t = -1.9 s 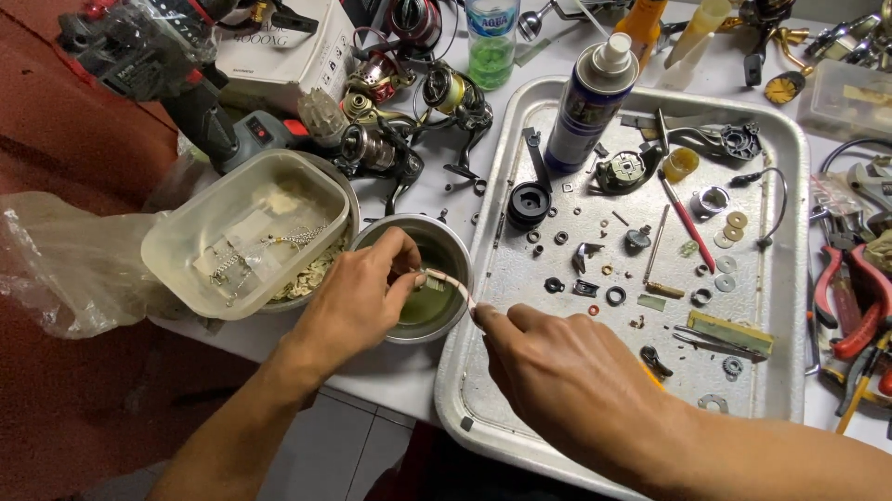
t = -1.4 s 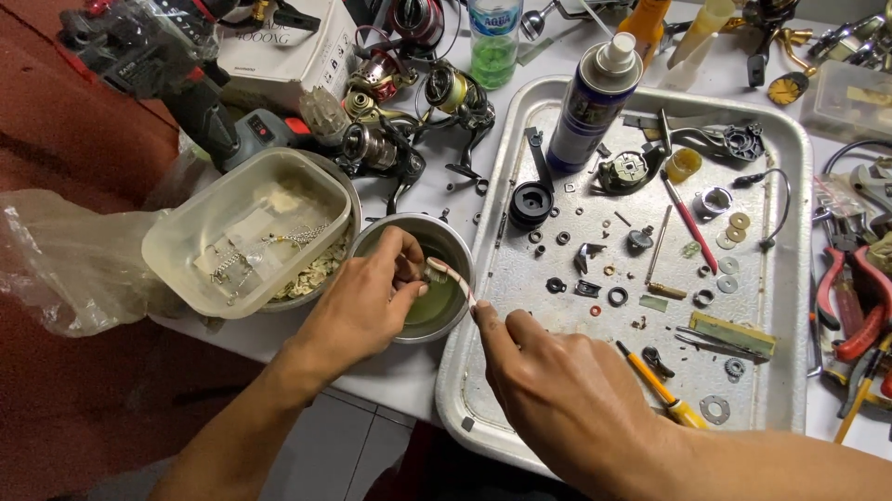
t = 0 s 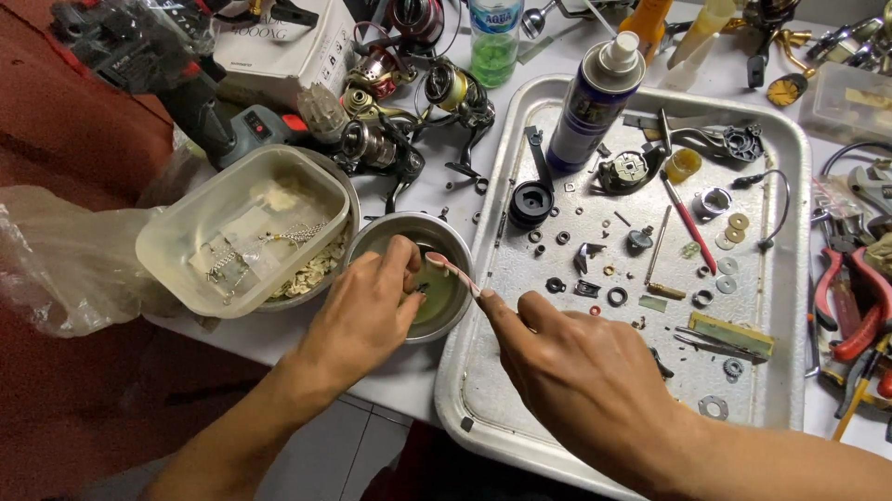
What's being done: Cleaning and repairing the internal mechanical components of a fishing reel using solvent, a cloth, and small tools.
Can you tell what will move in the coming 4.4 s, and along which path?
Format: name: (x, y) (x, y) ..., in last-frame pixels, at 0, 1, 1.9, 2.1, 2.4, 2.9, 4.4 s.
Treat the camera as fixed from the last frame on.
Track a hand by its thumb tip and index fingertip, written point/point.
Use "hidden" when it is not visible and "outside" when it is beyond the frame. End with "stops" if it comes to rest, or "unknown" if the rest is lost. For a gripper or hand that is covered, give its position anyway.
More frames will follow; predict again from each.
white and pink toothbrush: (474, 289) (468, 304) (467, 295) (461, 300) (465, 299) (460, 306) (463, 297)
left hand: (418, 297)/(413, 274) (416, 292)/(407, 265) (410, 296)/(400, 272) (414, 296)/(400, 268) (413, 296)/(398, 273) (407, 291)/(396, 273) (403, 296)/(391, 277)
right hand: (509, 338)/(487, 286) (497, 355)/(475, 301) (497, 332)/(473, 293) (489, 346)/(464, 303) (489, 342)/(465, 297) (485, 355)/(461, 301) (493, 339)/(467, 291)

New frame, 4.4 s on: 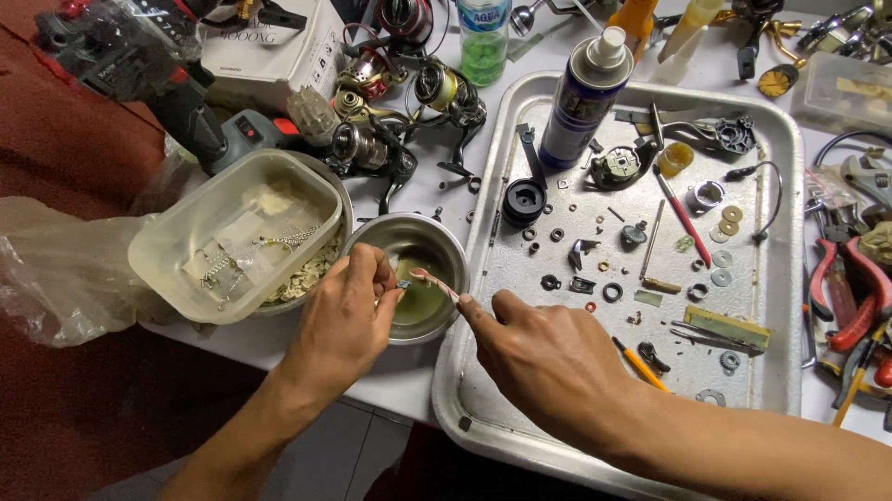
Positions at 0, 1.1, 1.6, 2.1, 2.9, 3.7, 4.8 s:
white and pink toothbrush: (456, 298) (468, 281) (477, 306) (638, 276) outside outside outside
small metal reel part: (401, 284) (392, 272) (392, 268) (411, 267) (438, 265) (401, 261) (516, 290)
crumpled beige cloth: (877, 245) (877, 245) (877, 245) (877, 245) (877, 245) outside outside
left hand: (396, 298)/(384, 280) (383, 285)/(372, 252) (381, 277)/(391, 251) (405, 280)/(416, 256) (422, 282)/(435, 259) (401, 282)/(403, 240) (504, 302)/(501, 270)
right hand: (486, 339)/(459, 292) (497, 335)/(476, 276) (501, 350)/(484, 301) (663, 331)/(632, 279) outside outside outside

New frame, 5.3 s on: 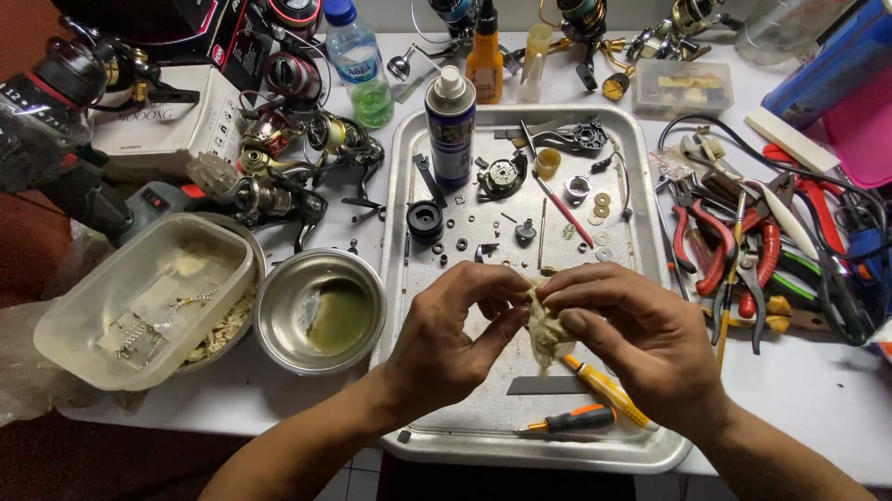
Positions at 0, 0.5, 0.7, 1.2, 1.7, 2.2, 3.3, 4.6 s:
crumpled beige cloth: (548, 331) (540, 319) (529, 327) (533, 328) (529, 327) (527, 328) (532, 319) (523, 322)
left hand: (526, 314)/(523, 289) (520, 322)/(518, 296) (532, 335)/(518, 317) (520, 325)/(516, 320) (523, 322)/(529, 311) (520, 329)/(524, 317) (520, 323)/(522, 315) (526, 329)/(522, 305)
right hand: (567, 318)/(550, 309) (536, 329)/(532, 296) (536, 333)/(534, 321) (537, 332)/(525, 306) (548, 323)/(537, 306) (547, 318)/(534, 304) (551, 322)/(537, 294) (545, 325)/(532, 303)

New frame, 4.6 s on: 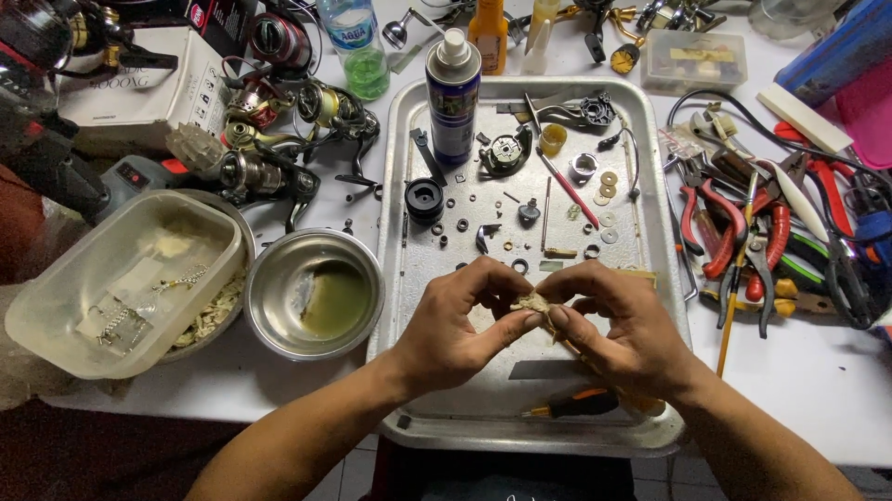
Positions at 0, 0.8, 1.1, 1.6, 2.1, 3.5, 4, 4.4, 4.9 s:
crumpled beige cloth: (534, 308) (540, 304) (554, 297) (543, 302) (541, 295) (530, 314) (531, 324) (527, 302) (532, 304)
left hand: (535, 314)/(531, 289) (536, 320)/(535, 274) (532, 301)/(532, 293) (526, 303)/(525, 300) (533, 316)/(533, 295) (531, 315)/(532, 305) (528, 311)/(538, 310) (519, 307)/(528, 300) (516, 310)/(514, 304)
right hand: (553, 310)/(539, 287) (563, 290)/(549, 282) (571, 285)/(573, 264) (567, 308)/(558, 272) (561, 305)/(564, 300) (542, 312)/(533, 311) (548, 326)/(534, 311) (551, 310)/(546, 284) (557, 304)/(543, 294)

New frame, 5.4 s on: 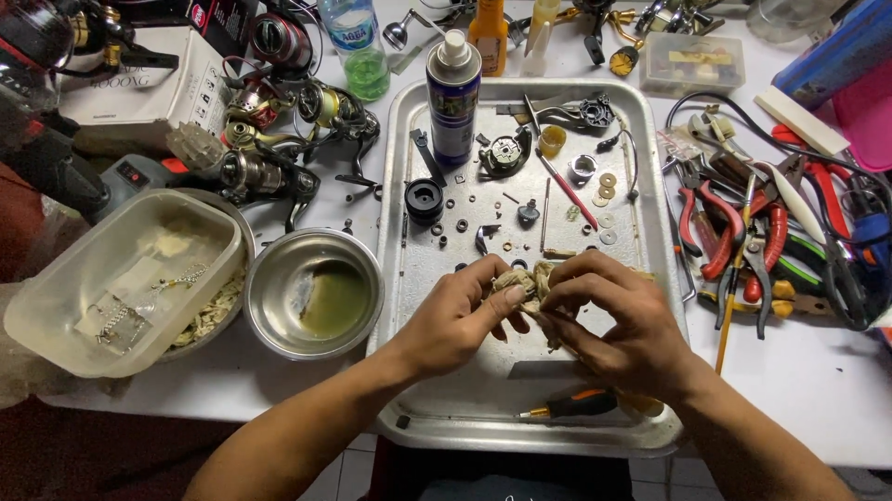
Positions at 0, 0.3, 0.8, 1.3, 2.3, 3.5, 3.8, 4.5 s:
small metal reel part: hidden hidden (528, 317) (539, 304) (570, 290) hidden hidden (498, 334)
crumpled beige cloth: (527, 295) (528, 296) (526, 315) (526, 297) (510, 292) (531, 395) (534, 418) (516, 386)
left hand: (519, 290)/(522, 300) (520, 293)/(527, 278) (522, 303)/(539, 271) (517, 288)/(532, 275) (509, 283)/(500, 276) (526, 391)/(501, 384) (541, 405)/(538, 387) (504, 403)/(527, 408)
right hand: (543, 313)/(541, 304) (545, 314)/(541, 297) (537, 318)/(529, 300) (552, 298)/(545, 294) (575, 291)/(575, 283) (574, 307)/(577, 281) (659, 228)/(665, 215) (648, 236)/(655, 219)

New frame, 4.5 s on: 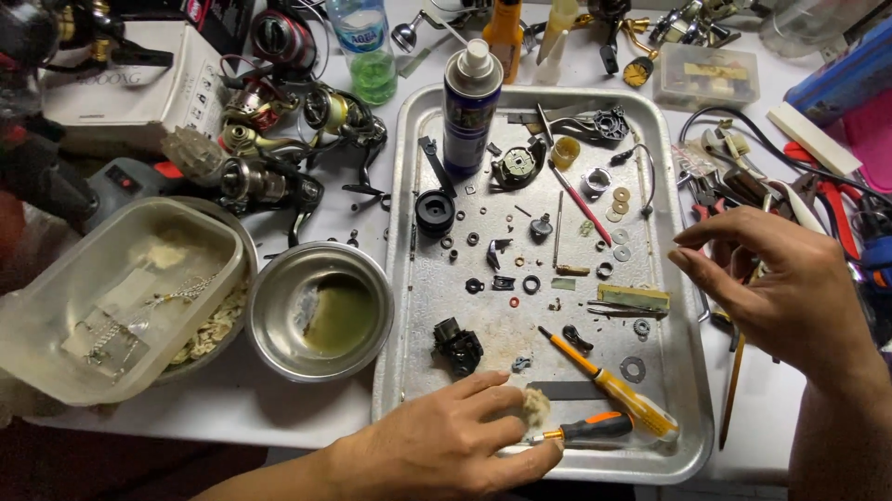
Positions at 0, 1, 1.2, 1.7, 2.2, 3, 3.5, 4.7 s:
crumpled beige cloth: (531, 409) (483, 385) (483, 385) (483, 385) (483, 385) hidden hidden hidden
translucent plastic tub with hooks: (117, 299) (88, 283) (110, 282) (539, 337) (614, 343) (592, 329) (575, 342) (563, 344)
left hand: (529, 438)/(554, 444) (159, 352)/(144, 327) (173, 358)/(163, 352) (549, 417)/(516, 421) (597, 410)/(584, 416) (499, 346)/(461, 260) (490, 305)/(506, 261) (479, 293)/(505, 260)
right hand: (673, 261)/(681, 244) (694, 290)/(699, 271) (696, 294)/(699, 270) (662, 319)/(602, 257) (679, 317)/(649, 283) (674, 299)/(640, 261) (659, 302)/(626, 261) (645, 328)/(616, 272)

